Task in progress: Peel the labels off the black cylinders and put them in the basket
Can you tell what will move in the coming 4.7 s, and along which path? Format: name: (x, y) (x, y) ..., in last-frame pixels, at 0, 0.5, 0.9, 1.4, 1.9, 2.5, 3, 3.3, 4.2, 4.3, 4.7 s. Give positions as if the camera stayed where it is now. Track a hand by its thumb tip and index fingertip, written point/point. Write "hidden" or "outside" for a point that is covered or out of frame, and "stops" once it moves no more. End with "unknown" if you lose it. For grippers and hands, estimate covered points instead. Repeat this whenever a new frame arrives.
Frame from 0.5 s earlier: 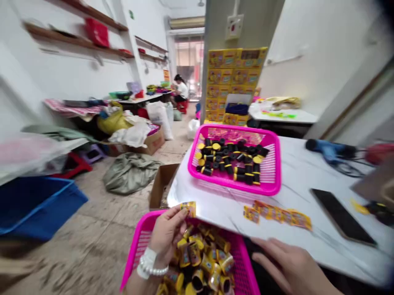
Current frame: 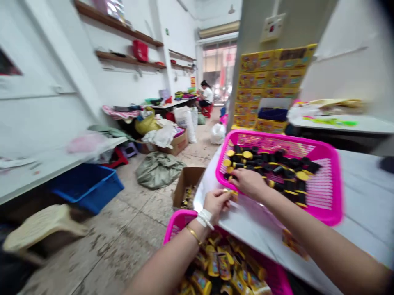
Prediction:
yellow printed sleeve label: (232, 194) (232, 194) (219, 183) (232, 190) (235, 192) (235, 194) (234, 197) (235, 197) (231, 196) (232, 197) (238, 191)
black cylinder with yellow cap: hidden hidden (239, 203) (247, 188) (247, 193) (246, 197) (244, 199) (244, 199) (242, 198) (241, 198) (241, 192)
left hand: (234, 189)/(234, 194) (236, 193)/(236, 195) (220, 184)/(217, 184) (229, 189)/(229, 189) (235, 190)/(232, 191) (233, 191)/(230, 192) (232, 195)/(229, 196) (237, 196)/(231, 197) (237, 199)/(232, 196) (237, 199)/(233, 196) (249, 195)/(247, 193)

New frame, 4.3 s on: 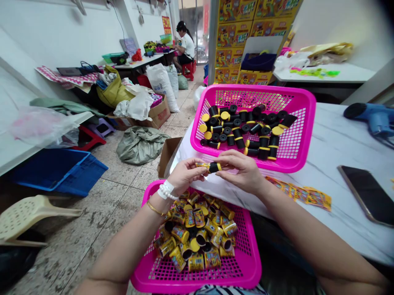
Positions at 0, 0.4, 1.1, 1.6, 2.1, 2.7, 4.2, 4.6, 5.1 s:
yellow printed sleeve label: (203, 167) (210, 160) (222, 155) (216, 158) (216, 162) (200, 204) (198, 228) hidden hidden
black cylinder with yellow cap: (213, 167) (214, 160) (224, 156) (219, 158) (217, 162) (201, 206) (199, 232) hidden hidden
yellow printed sleeve label: hidden hidden hidden hidden hidden (257, 202) (259, 188) (244, 191) (218, 186)
left hand: (208, 169)/(205, 165) (221, 162)/(220, 160) (224, 167)/(224, 155) (221, 159)/(219, 155) (218, 155)/(213, 164) (198, 191)/(202, 205) (206, 231)/(203, 218) (229, 207)/(228, 205) (220, 187)/(217, 186)
right hand: (219, 172)/(215, 161) (217, 167)/(215, 159) (222, 164)/(221, 157) (220, 164)/(220, 160) (218, 166)/(217, 160) (206, 210)/(204, 204) (250, 200)/(250, 188) (247, 197)/(243, 194) (222, 191)/(226, 200)

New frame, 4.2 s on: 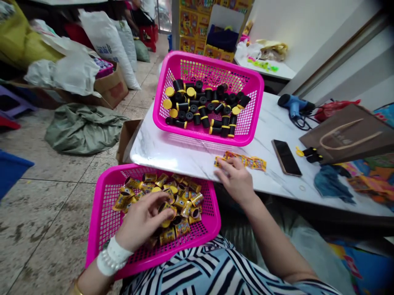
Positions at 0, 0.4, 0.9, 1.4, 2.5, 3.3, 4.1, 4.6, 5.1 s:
yellow printed sleeve label: (220, 162) (208, 166) (184, 164) (187, 173) (184, 174) (168, 175) (166, 167) (161, 169) (155, 161)
left hand: (173, 208)/(170, 198) (194, 182)/(193, 181) (185, 164)/(183, 164) (180, 174)/(183, 174) (172, 176)/(174, 176) (168, 173)/(166, 178) (163, 164)/(164, 165) (158, 165)/(159, 168) (153, 163)/(154, 162)
right hand: (213, 173)/(213, 163) (210, 170)/(207, 169) (188, 168)/(192, 176) (193, 169)/(194, 181) (189, 175)/(189, 183) (185, 137)/(189, 141) (198, 119)/(196, 113) (195, 126)/(193, 118) (192, 134)/(187, 117)

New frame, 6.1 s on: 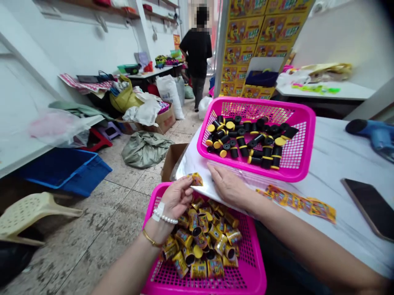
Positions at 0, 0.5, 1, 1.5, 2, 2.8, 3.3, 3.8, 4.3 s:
yellow printed sleeve label: (196, 179) (204, 175) (206, 176) (207, 179) (201, 179) (215, 173) (214, 175) (209, 174) (214, 177)
black cylinder with yellow cap: (218, 174) (218, 172) (217, 176) (219, 179) (213, 179) (217, 173) (216, 175) (212, 174) (215, 177)
left hand: (193, 179)/(191, 179) (204, 176)/(203, 176) (206, 174)/(204, 176) (204, 176)/(205, 178) (209, 179)/(208, 177) (217, 169)/(215, 170) (217, 180)/(220, 170) (216, 177)/(212, 171) (218, 182)/(218, 174)
right hand: (215, 181)/(206, 165) (219, 177)/(216, 168) (216, 180)/(215, 172) (216, 183)/(217, 176) (216, 184)/(211, 172) (219, 178)/(218, 170) (219, 179)/(219, 170) (218, 178)/(216, 168) (217, 179)/(216, 174)

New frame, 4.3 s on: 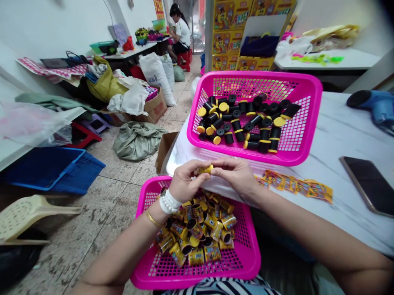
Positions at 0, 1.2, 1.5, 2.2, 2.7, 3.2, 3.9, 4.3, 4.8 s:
yellow printed sleeve label: (206, 170) (198, 226) (197, 224) (186, 222) hidden hidden hidden hidden hidden
black cylinder with yellow cap: (207, 170) (199, 227) (199, 227) (187, 223) hidden hidden hidden hidden hidden
yellow printed sleeve label: (261, 181) (261, 181) (261, 181) (257, 180) (242, 172) (216, 174) (208, 174) (195, 165) (195, 166)
left hand: (211, 175)/(211, 166) (191, 212)/(200, 221) (194, 224)/(200, 236) (195, 229)/(189, 218) (226, 193)/(220, 186) (214, 169)/(213, 173) (205, 180)/(206, 177) (189, 173)/(188, 172) (190, 168)/(190, 168)
right hand: (210, 172)/(209, 166) (199, 231)/(197, 215) (200, 238)/(199, 222) (261, 191)/(259, 181) (251, 180)/(249, 184) (215, 169)/(218, 179) (212, 178)/(210, 182) (193, 167)/(198, 172) (210, 140)/(211, 134)

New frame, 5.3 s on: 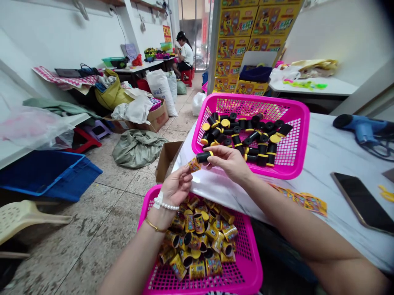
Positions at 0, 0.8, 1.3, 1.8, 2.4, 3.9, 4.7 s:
yellow printed sleeve label: (194, 166) (195, 170) (188, 186) (205, 177) (207, 175) (209, 179) (205, 179)
black cylinder with yellow cap: (204, 157) (203, 167) (194, 183) (207, 177) (207, 176) (209, 179) (207, 180)
left hand: (190, 167)/(189, 167) (192, 168)/(189, 170) (196, 189)/(195, 182) (212, 183)/(209, 172) (210, 178)/(210, 170) (207, 169)/(206, 180) (209, 172)/(207, 183)
right hand: (208, 159)/(204, 150) (204, 175)/(203, 164) (198, 194)/(195, 181) (210, 185)/(210, 174) (211, 179)/(209, 173) (209, 185)/(207, 172) (211, 182)/(209, 178)

